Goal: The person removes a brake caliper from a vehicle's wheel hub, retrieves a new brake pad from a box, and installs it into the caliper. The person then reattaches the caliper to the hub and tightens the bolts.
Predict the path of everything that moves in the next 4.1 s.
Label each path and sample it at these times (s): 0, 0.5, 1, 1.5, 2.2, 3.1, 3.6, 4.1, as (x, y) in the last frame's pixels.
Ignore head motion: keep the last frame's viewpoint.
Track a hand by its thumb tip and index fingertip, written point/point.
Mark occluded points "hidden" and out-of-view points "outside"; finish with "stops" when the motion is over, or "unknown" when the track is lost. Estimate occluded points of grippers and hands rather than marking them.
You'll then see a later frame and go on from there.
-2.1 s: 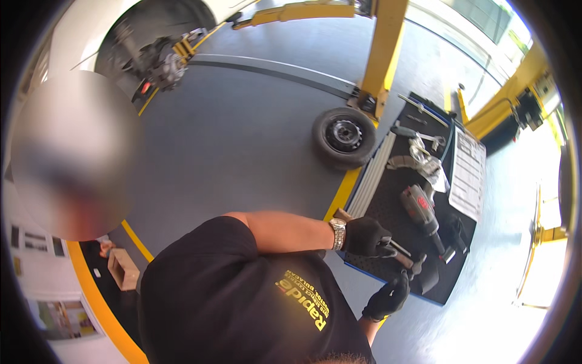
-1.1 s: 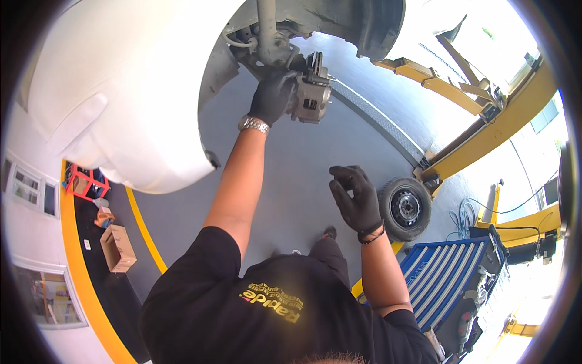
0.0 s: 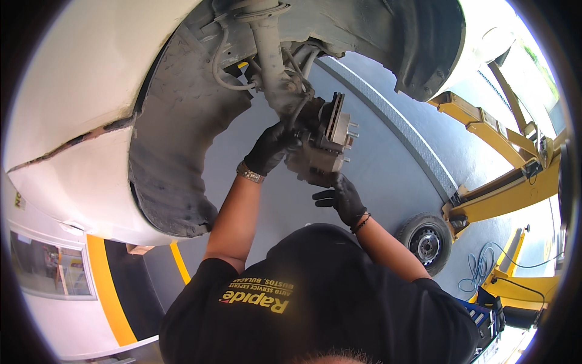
right hand: (334, 177)/(323, 173) (319, 173)/(320, 186) (316, 176)/(316, 176) (314, 177)/(326, 170) (314, 178)/(321, 172) (316, 177)/(322, 168) (312, 179)/(315, 169) (311, 179)/(314, 170)

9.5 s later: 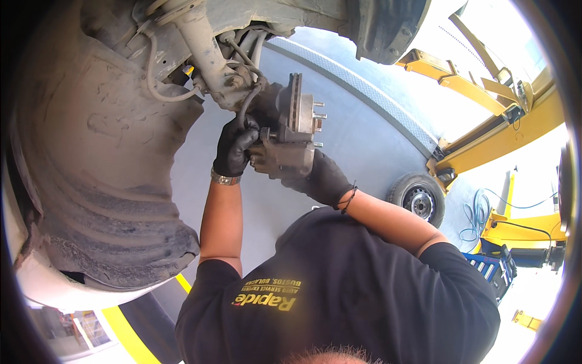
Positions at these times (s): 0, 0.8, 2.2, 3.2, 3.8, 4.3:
grey brake caliper: (284, 157) (284, 159) (284, 158) (286, 160) (285, 75) (276, 86)
steel caliper slide pin: hidden (251, 135) (252, 133) (193, 169) (229, 115) (206, 157)
left hand: (252, 132)/(255, 125) (258, 142)/(249, 119) (244, 134)/(242, 128) (212, 168)/(218, 153) (261, 118)/(258, 107) (234, 138)/(233, 126)
right hand: (287, 183)/(295, 157) (287, 182)/(298, 160) (286, 170)/(296, 155) (298, 169)/(312, 136) (288, 43)/(279, 45) (276, 57)/(265, 58)

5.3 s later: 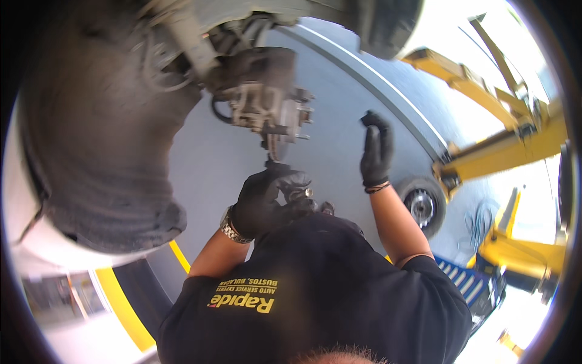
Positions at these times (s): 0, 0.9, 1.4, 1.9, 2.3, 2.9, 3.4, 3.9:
steel caliper slide pin: (306, 193) (321, 219) (304, 253) (281, 253) hidden hidden hidden hidden
steel caliper slide pin: hidden hidden (472, 271) (312, 244) hidden hidden hidden hidden
left hand: (305, 199)/(295, 179) (314, 215)/(313, 208) (300, 249)/(301, 239) (277, 249)/(275, 244) (221, 242)/(217, 235) (142, 227)/(133, 221) (109, 168)/(108, 166) (121, 132)/(121, 133)
right hand: (368, 130)/(367, 118) (471, 288)/(469, 288) (475, 279)/(477, 276) (318, 240)/(311, 237) (224, 237)/(215, 237) (141, 226)/(126, 221) (105, 170)/(102, 165) (136, 92)/(138, 91)

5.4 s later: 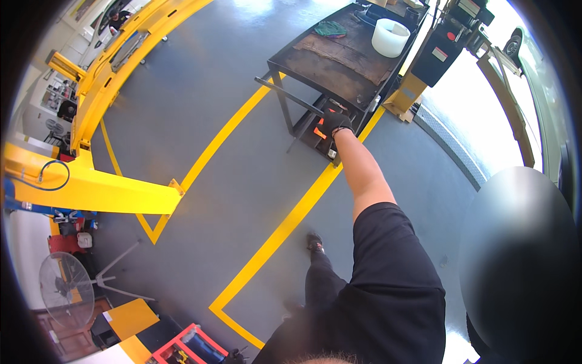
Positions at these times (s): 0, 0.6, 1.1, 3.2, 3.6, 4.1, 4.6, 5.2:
steel caliper slide pin: hidden (221, 315) (220, 294) (308, 359) (314, 362) outside stops
black rolling work cart: (344, 56) (341, 81) (337, 128) (308, 325) (307, 324) (305, 326) (307, 321) (299, 326)
white plastic container: (390, 38) (390, 38) (390, 38) (390, 38) (390, 38) (390, 38) (350, 326) (271, 355)
left hand: (236, 344)/(233, 341) (215, 318)/(214, 313) (214, 298)/(217, 293) (193, 298)/(191, 291) (202, 294)/(204, 290) (198, 297)/(204, 290) (201, 293)/(207, 287) (212, 301)/(209, 296)
right hand: (321, 121)/(327, 113) (315, 163)/(323, 163) (334, 234)/(344, 225) outside (312, 356)/(316, 358) outside (362, 333)/(375, 327) outside

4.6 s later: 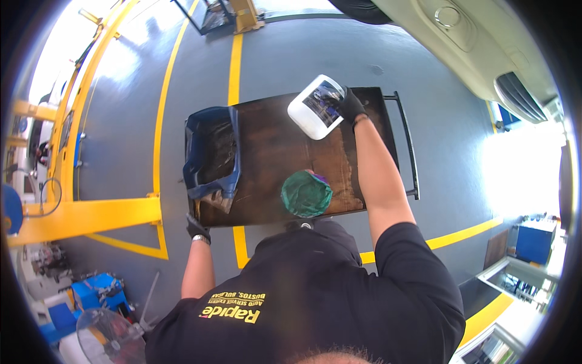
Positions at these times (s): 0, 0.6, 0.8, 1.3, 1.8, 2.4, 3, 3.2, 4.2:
black rolling work cart: (291, 155) (282, 159) (283, 160) (280, 154) (280, 154) (280, 154) (280, 154) (280, 154) (294, 131)
white plastic container: (317, 107) (232, 194) (223, 201) (186, 299) (284, 223) (269, 170) hidden hidden hidden
left hand: (186, 212)/(194, 210) (200, 213)/(200, 216) (205, 212)/(201, 216) (215, 246)/(215, 240) (291, 277)/(295, 273) (315, 252)/(317, 251) (308, 260)/(305, 257) (269, 252)/(267, 251) (222, 159)/(208, 175)
right hand: (333, 101)/(341, 91) (274, 213)/(270, 208) (278, 218)/(273, 211) (266, 258)/(256, 262) (327, 194)/(332, 191) (295, 144)/(299, 140) (314, 220)/(315, 216) (369, 246)/(371, 246) (399, 183)/(407, 180)

